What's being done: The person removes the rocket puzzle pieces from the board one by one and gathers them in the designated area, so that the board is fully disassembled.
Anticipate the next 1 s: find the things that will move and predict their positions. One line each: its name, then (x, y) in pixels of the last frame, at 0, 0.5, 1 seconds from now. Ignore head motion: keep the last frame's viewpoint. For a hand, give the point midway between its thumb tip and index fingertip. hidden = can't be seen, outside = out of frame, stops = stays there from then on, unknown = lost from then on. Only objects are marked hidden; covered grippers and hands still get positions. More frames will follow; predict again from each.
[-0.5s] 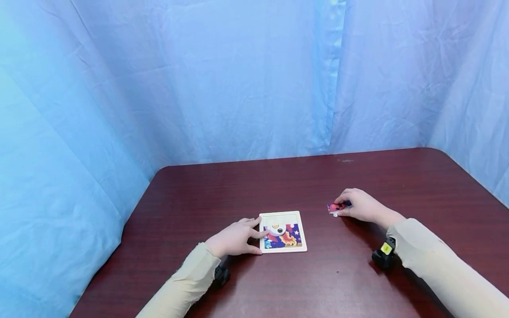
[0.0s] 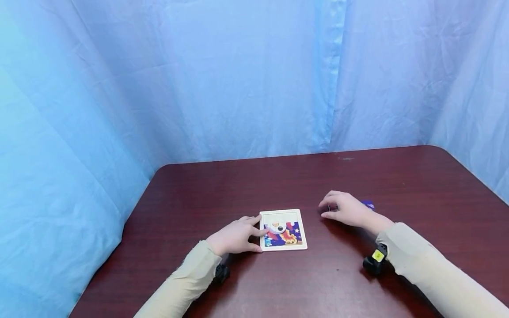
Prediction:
right hand: (325, 212) (307, 218) (294, 227)

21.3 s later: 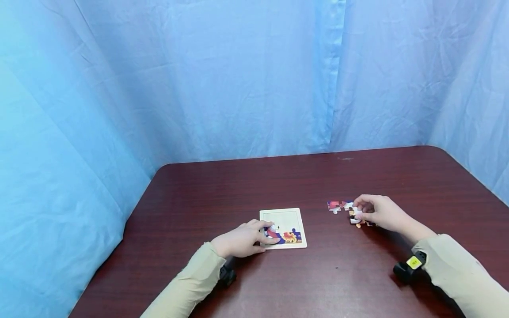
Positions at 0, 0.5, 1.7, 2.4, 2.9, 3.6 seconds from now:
right hand: (358, 212) (358, 213) (356, 214) (356, 213) (344, 216) (307, 220)

